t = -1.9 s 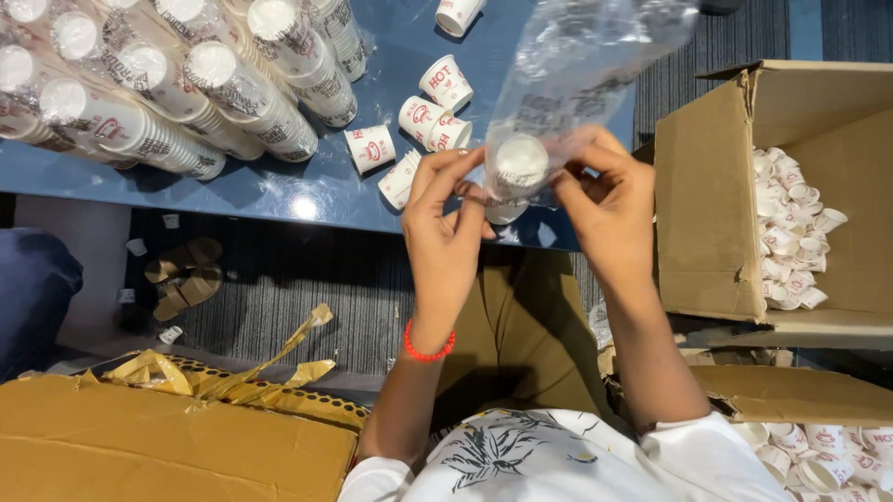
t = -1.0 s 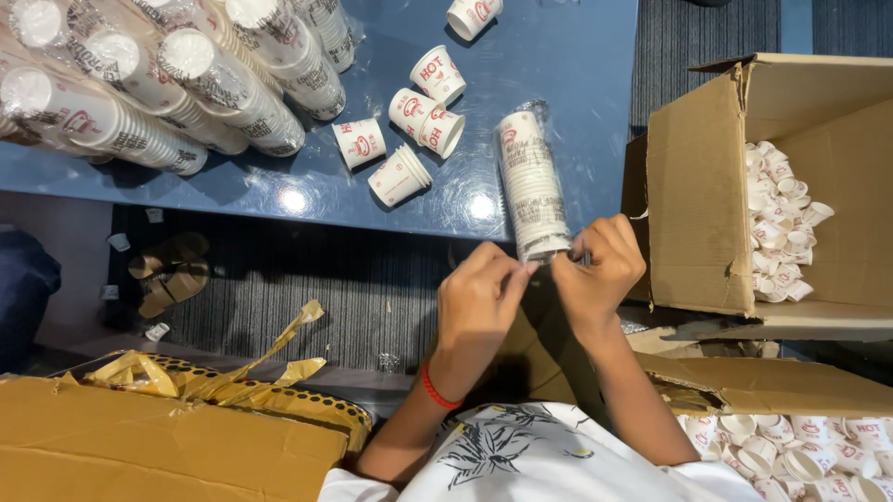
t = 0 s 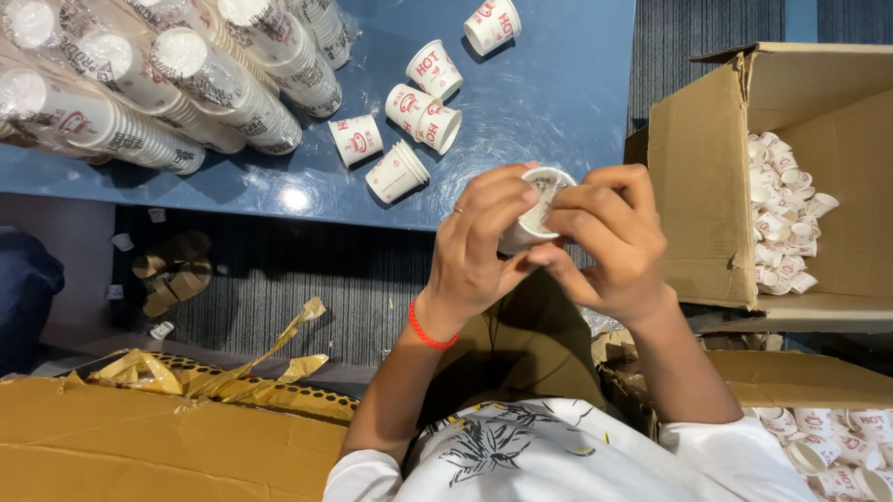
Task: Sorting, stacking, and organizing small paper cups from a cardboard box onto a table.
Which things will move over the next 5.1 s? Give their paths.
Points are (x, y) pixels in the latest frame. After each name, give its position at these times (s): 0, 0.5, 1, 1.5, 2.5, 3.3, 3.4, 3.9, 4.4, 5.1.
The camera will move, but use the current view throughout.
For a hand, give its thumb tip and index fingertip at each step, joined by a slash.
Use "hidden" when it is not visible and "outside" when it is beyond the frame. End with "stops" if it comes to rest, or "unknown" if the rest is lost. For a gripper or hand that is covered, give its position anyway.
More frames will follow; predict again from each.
tall stack of paper cups: (534, 212) (473, 224) (357, 215) (221, 152) stops
clear printed plastic sleeve: (537, 209) (474, 224) (358, 215) (221, 152) stops
short stack of paper cups: (398, 172) (398, 172) (398, 172) (410, 171) (474, 180) stops
white paper cup with red print: (434, 70) (434, 70) (434, 70) (434, 70) (434, 70) (504, 88) (521, 106) (519, 141) (484, 175) hidden
nested pair of paper cups: (423, 119) (423, 119) (423, 119) (423, 119) (423, 119) (396, 153) (393, 144) (481, 168) hidden hidden
white paper cup with red print: (491, 25) (491, 25) (491, 25) (491, 25) (491, 25) (491, 25) (491, 25) (491, 25) (491, 25) (486, 167)
left hand: (563, 246)/(533, 204) (453, 225)/(435, 219) (376, 212)/(304, 199) (310, 187)/(245, 190) (501, 196)/(467, 156) (410, 156)/(389, 114) (417, 153)/(381, 105) (499, 188)/(465, 133) (508, 199)/(458, 123) (501, 193)/(448, 123)
right hand: (519, 252)/(553, 223) (505, 264)/(539, 229) (416, 270)/(448, 192) (424, 193)/(390, 163) (516, 176)/(509, 115) (499, 102)/(505, 83) (520, 109)/(533, 85) (523, 150)/(538, 114) (506, 63)/(480, 32) (472, 192)/(487, 160)

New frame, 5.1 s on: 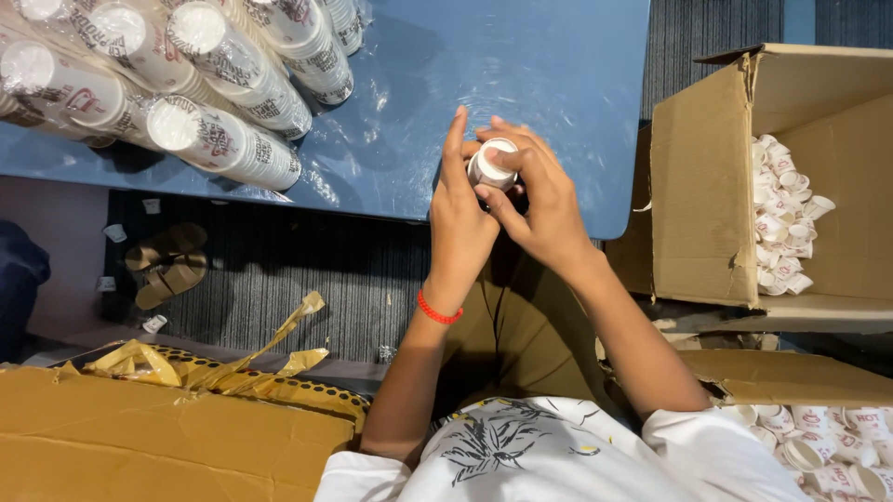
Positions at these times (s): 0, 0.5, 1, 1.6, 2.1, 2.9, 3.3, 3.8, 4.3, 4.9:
white paper cup with red print: (495, 160) (478, 149) hidden hidden hidden hidden hidden hidden hidden hidden
handful of paper cups: hidden hidden hidden hidden (734, 442) (672, 346) (507, 298) (433, 314) stops
white paper cup with red print: hidden hidden hidden hidden hidden (716, 342) (541, 282) (573, 203) (577, 172) (464, 189)
left hand: (509, 187)/(456, 114) (568, 283)/(546, 264) (738, 475)/(741, 434) (702, 470)/(725, 424) (736, 450)/(720, 423) (650, 343)/(665, 296) (454, 302)/(499, 239) (382, 310)/(415, 256) (378, 313)/(408, 256) (379, 306)/(408, 252)
right hand: (480, 186)/(496, 153) (675, 284)/(696, 268) outside (741, 483)/(786, 488) (760, 474)/(770, 460) (688, 369)/(682, 337) (559, 312)/(583, 284) (601, 196)/(590, 181) (607, 166)/(583, 157) (463, 229)/(454, 173)

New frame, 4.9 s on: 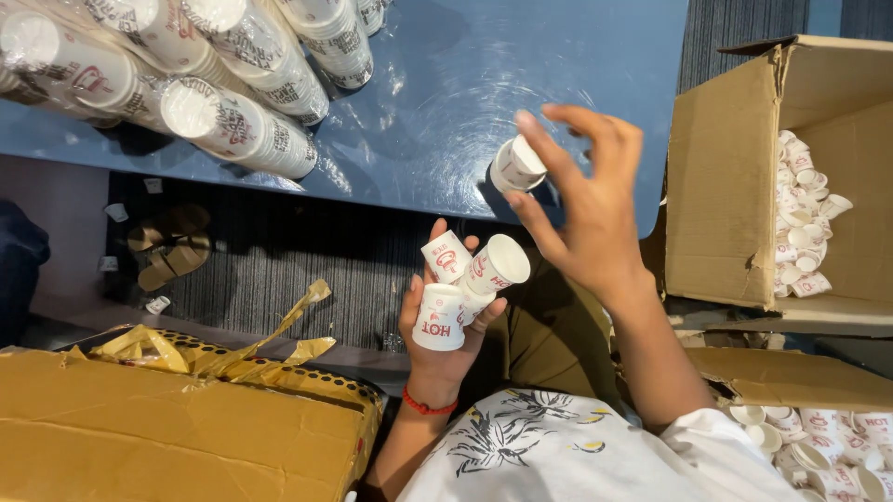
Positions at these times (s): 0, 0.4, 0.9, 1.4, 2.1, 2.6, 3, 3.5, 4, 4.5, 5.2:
handful of paper cups: (463, 283) (466, 283) (447, 286) (451, 280) (461, 272) (495, 180) (536, 161) (446, 190) (583, 145) (518, 151) hidden
left hand: (411, 277)/(441, 223) (419, 273)/(451, 222) (411, 275)/(436, 221) (421, 269)/(434, 220) (438, 270)/(437, 228) (537, 186)/(483, 130) (567, 167)/(532, 125) (494, 204)/(459, 160) (539, 196)/(455, 135) (541, 200)/(466, 159) (701, 440)/(730, 405)
right hand: (512, 199)/(512, 136) (531, 307)/(487, 282) (592, 188)/(635, 139) (508, 265)/(536, 220) (518, 167)/(552, 142) (516, 200)/(608, 123) (522, 191)/(607, 122) (535, 205)/(620, 146) (552, 176)/(608, 140) (554, 208)/(604, 162) (740, 460)/(778, 470)

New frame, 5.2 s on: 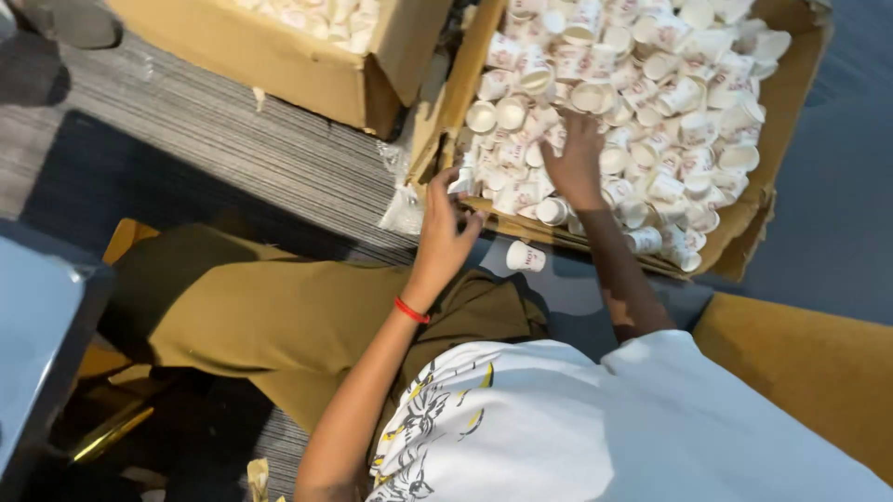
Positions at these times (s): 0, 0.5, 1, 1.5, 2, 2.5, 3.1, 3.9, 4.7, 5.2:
handful of paper cups: hidden hidden (558, 150) (419, 173) (147, 432) outside (105, 492) (129, 485) (104, 463) (134, 487)
white paper cup with red print: (525, 257) (536, 255) (508, 177) (330, 209) outside outside outside outside outside outside
left hand: (477, 213)/(451, 169) (523, 259)/(546, 246) (508, 193)/(499, 163) (320, 219)/(337, 179) outside outside outside outside outside outside
right hand: (541, 142)/(561, 110) (519, 193)/(530, 141) (549, 163)/(560, 132) (408, 198)/(413, 138) outside outside outside outside outside outside

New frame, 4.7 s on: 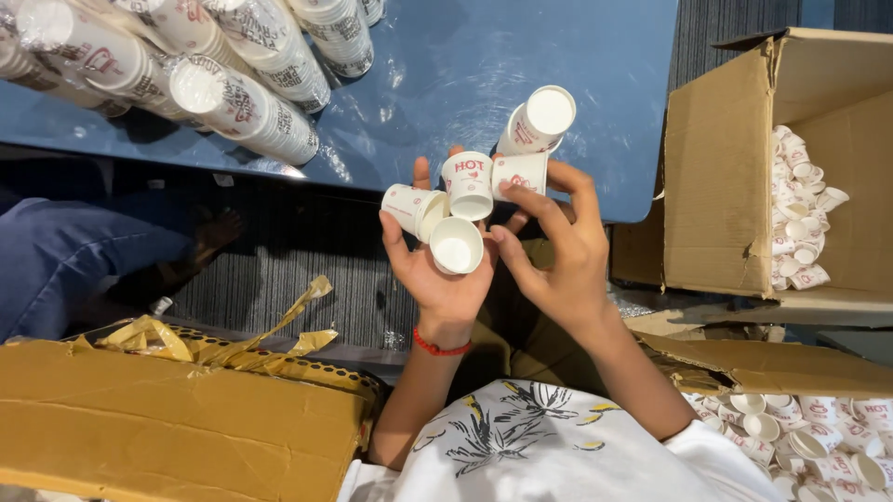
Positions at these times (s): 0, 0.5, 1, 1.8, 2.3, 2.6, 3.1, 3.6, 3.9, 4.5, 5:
handful of paper cups: (458, 206) (456, 237) (443, 242) (446, 251) (446, 253) (487, 151) (509, 148) (524, 224) (506, 131) (468, 93) hidden
white paper cup with red print: (413, 211) (423, 229) (412, 234) (429, 233) (425, 229) (506, 128) (527, 134) (520, 124) hidden hidden hidden
left hand: (379, 215)/(419, 161) (387, 235)/(428, 182) (377, 239)/(417, 188) (399, 230)/(444, 202) (402, 231)/(446, 206) (534, 161)/(475, 95) (545, 170)/(506, 99) (467, 244)/(438, 171) (531, 171)/(473, 109) (646, 303)/(636, 270) (722, 427)/(742, 397)
right hand: (500, 229)/(514, 189) (528, 225)/(550, 174) (535, 133)/(550, 85) (518, 240)/(522, 200) (510, 153)/(538, 122) (513, 172)/(582, 108) (509, 183)/(595, 102) (509, 237)/(524, 231) (501, 163)/(531, 120) (772, 337)/(811, 327) (752, 424)/(803, 433)

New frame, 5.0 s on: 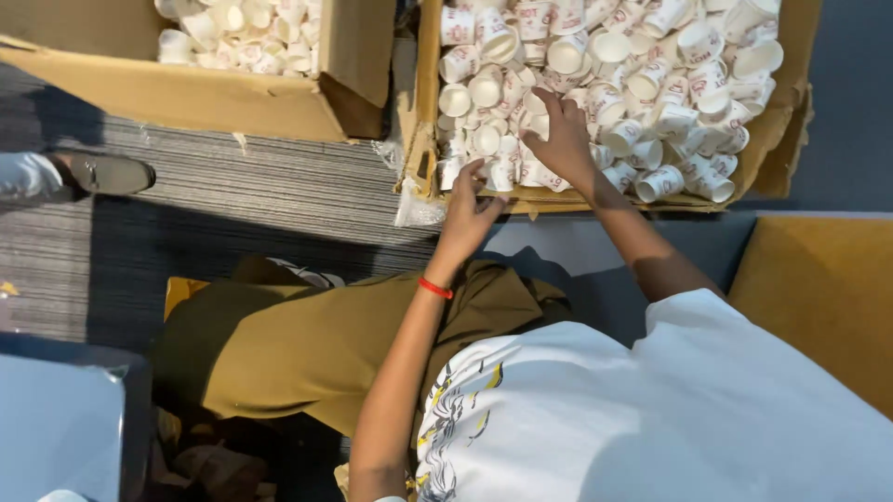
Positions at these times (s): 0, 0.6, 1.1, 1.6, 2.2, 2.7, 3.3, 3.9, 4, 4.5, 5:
handful of paper cups: hidden hidden (570, 115) (245, 370) outside outside outside outside outside outside outside
left hand: (504, 201)/(480, 164) (524, 196)/(502, 145) (518, 191)/(496, 146) (195, 418)/(226, 342) outside outside outside outside outside outside outside
right hand: (529, 133)/(547, 86) (559, 141)/(569, 117) (580, 137)/(592, 123) (261, 386)/(225, 384) outside outside outside outside outside outside outside

